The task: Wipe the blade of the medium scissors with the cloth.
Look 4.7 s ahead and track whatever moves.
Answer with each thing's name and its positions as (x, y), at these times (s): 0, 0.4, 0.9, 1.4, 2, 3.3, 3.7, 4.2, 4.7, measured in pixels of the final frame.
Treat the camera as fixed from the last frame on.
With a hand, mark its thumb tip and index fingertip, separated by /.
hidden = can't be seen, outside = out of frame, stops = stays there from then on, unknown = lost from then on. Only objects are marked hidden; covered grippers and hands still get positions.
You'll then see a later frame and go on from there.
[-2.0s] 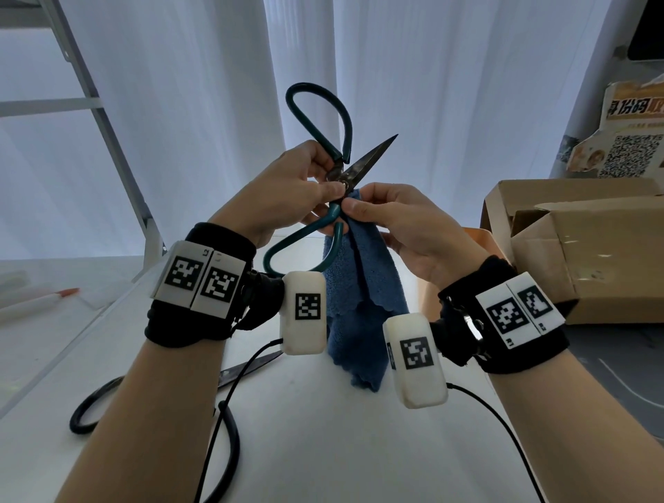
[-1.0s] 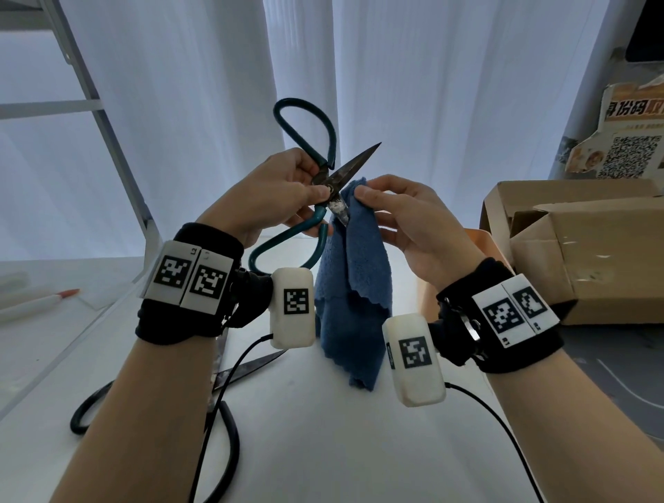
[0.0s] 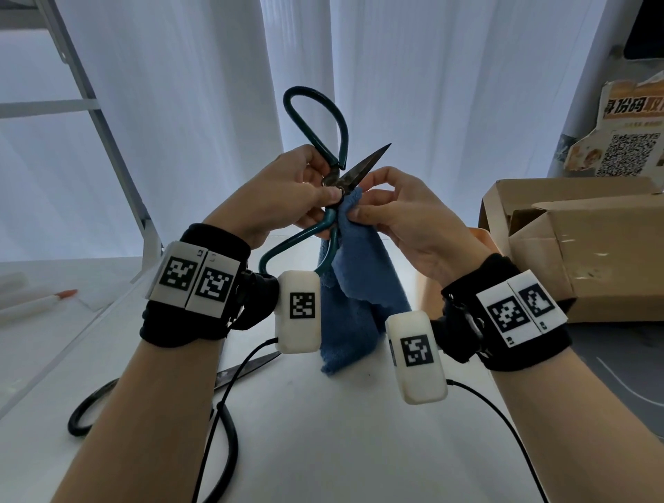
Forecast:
left hand: (339, 191)/(334, 177) (340, 190)/(336, 176) (336, 188)/(334, 174) (336, 186)/(334, 174) (335, 185)/(335, 175) (339, 181)/(338, 171) (338, 182)/(337, 171) (342, 181)/(340, 171) (342, 178)/(339, 168)
right hand: (349, 217)/(355, 191) (349, 219)/(356, 191) (350, 220)/(356, 190) (343, 213)/(358, 193) (342, 202)/(358, 188) (347, 208)/(363, 184) (352, 212)/(362, 185) (348, 208)/(369, 188) (345, 199)/(368, 185)

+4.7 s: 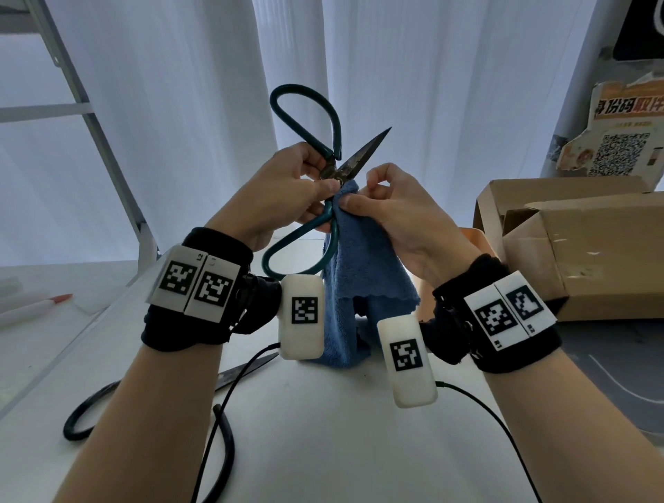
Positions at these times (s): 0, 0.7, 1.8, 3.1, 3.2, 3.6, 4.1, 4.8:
medium scissors with teal handles: (337, 175) (338, 182) (323, 174) (348, 182) (344, 179) (345, 182) (338, 179) (331, 177)
left hand: (336, 180)/(333, 170) (335, 187)/(333, 175) (320, 178)/(319, 170) (344, 189)/(341, 178) (341, 185)/(339, 173) (342, 187)/(340, 176) (336, 186)/(336, 175) (328, 184)/(328, 172)
right hand: (339, 202)/(361, 187) (345, 211)/(362, 188) (365, 191)/(362, 181) (341, 193)/(349, 178) (343, 193)/(351, 177) (347, 201)/(344, 186) (346, 198)/(345, 183) (346, 197)/(357, 180)

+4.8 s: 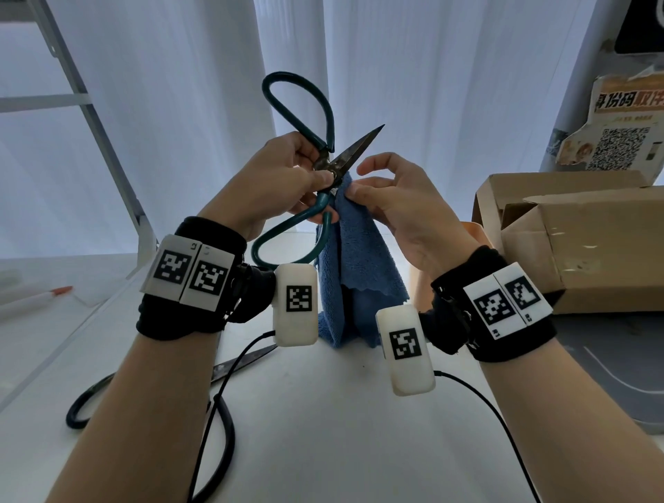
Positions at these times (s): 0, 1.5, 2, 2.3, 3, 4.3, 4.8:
medium scissors with teal handles: (331, 169) (328, 169) (324, 169) (322, 166) (332, 170) (323, 166) (306, 168)
blue cloth: (356, 263) (359, 259) (363, 250) (347, 258) (353, 264) (348, 254) (372, 259)
left hand: (328, 176)/(327, 164) (325, 173)/(324, 164) (321, 174)/(319, 164) (319, 172)/(318, 161) (328, 174)/(325, 163) (320, 170)/(318, 160) (302, 169)/(299, 158)
right hand: (346, 189)/(357, 172) (358, 180)/(357, 169) (375, 163)/(370, 154) (346, 196)/(350, 169) (339, 203)/(348, 180) (349, 178)/(349, 178) (392, 167)/(395, 172)

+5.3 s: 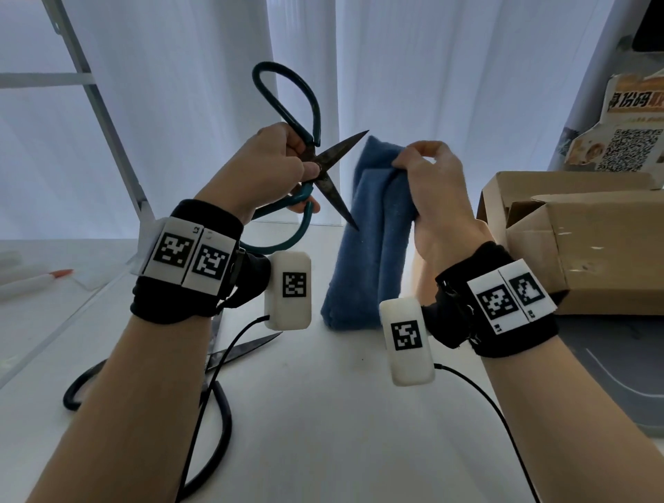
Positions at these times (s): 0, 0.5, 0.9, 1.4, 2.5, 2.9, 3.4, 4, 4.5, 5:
medium scissors with teal handles: (316, 164) (328, 161) (335, 161) (329, 157) (334, 160) (332, 158) (333, 160) (327, 154) (313, 149) (276, 139)
blue cloth: (371, 233) (350, 249) (353, 253) (353, 255) (355, 258) (355, 257) (355, 257) (354, 257) (351, 260) (366, 257)
left hand: (314, 166)/(310, 155) (326, 162)/(324, 152) (331, 163)/(329, 151) (326, 160)/(325, 151) (332, 163)/(331, 153) (329, 161)/(327, 150) (330, 161)/(327, 149) (324, 158)/(321, 146) (308, 151)/(307, 141) (273, 140)/(273, 131)
right hand: (398, 155)/(399, 147) (345, 188)/(346, 174) (357, 199)/(358, 174) (351, 199)/(361, 177) (355, 202)/(359, 177) (356, 203)/(358, 178) (355, 202)/(358, 179) (349, 203)/(358, 179) (345, 200)/(362, 189) (375, 189)/(376, 173)

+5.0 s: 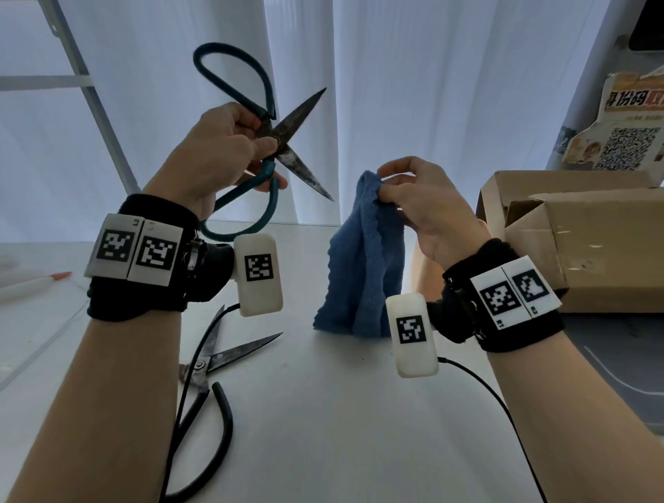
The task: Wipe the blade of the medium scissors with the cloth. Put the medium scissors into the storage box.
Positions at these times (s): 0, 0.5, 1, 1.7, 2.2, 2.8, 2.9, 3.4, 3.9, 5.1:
medium scissors with teal handles: (275, 140) (338, 162) (333, 153) (296, 139) (315, 157) (290, 140) (263, 128) (285, 125) (336, 130) (481, 240)
blue cloth: (365, 257) (354, 252) (355, 250) (352, 262) (359, 257) (363, 277) (364, 278) (324, 330) stops
left hand: (272, 141)/(272, 132) (335, 167)/(334, 157) (327, 159)/(329, 148) (288, 136)/(291, 128) (311, 158)/(312, 149) (279, 137)/(282, 126) (256, 127)/(259, 115) (279, 119)/(290, 124) (289, 92)/(296, 102) (459, 235)/(443, 251)
right hand: (374, 189)/(375, 174) (348, 182)/(366, 172) (342, 184)/(367, 169) (345, 196)/(367, 176) (352, 176)/(357, 167) (337, 220)/(353, 197) (340, 227)/(351, 203) (340, 167)/(321, 196) (379, 158)/(367, 157) (493, 227)/(477, 240)

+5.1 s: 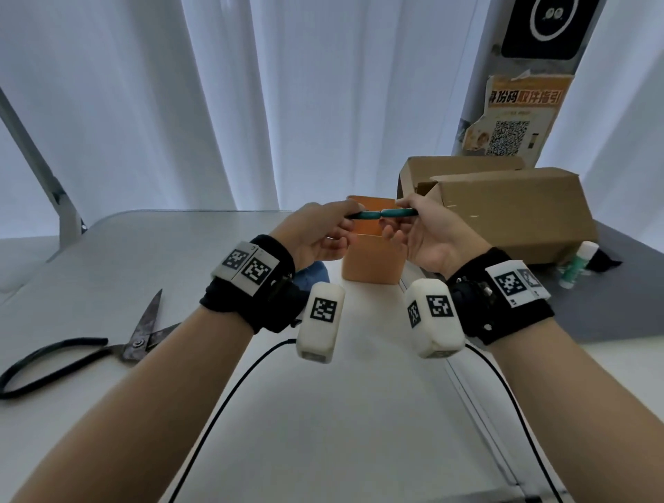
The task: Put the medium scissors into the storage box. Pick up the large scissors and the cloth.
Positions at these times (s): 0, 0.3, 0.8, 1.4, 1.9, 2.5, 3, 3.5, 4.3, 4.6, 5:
medium scissors with teal handles: (381, 214) (375, 224) (379, 225) (377, 232) stops
blue cloth: (312, 276) (312, 276) (312, 276) (312, 276) (312, 276) (312, 276) (312, 276) (312, 276) (312, 276) (268, 280) (276, 236)
large scissors with black handles: (135, 347) (135, 347) (135, 347) (135, 347) (133, 349) (152, 308) (246, 223) (293, 188) (208, 171) (233, 155) (257, 153)
left hand: (365, 210)/(352, 224) (358, 218)/(357, 231) (360, 215)/(362, 232) (272, 235)/(262, 242) (123, 331)/(127, 328) (135, 331)/(133, 324) (227, 229)/(240, 229) (226, 178)/(257, 187) (193, 169)/(195, 170) (219, 154)/(223, 155) (242, 151)/(251, 151)
right hand: (394, 203)/(382, 215) (390, 213)/(378, 224) (391, 220)/(384, 225) (262, 269)/(264, 272) (144, 371)/(154, 355) (172, 323)/(178, 327) (259, 235)/(276, 235) (300, 199)/(311, 211) (267, 263)/(256, 249) (266, 261)/(267, 255) (309, 174)/(296, 174)

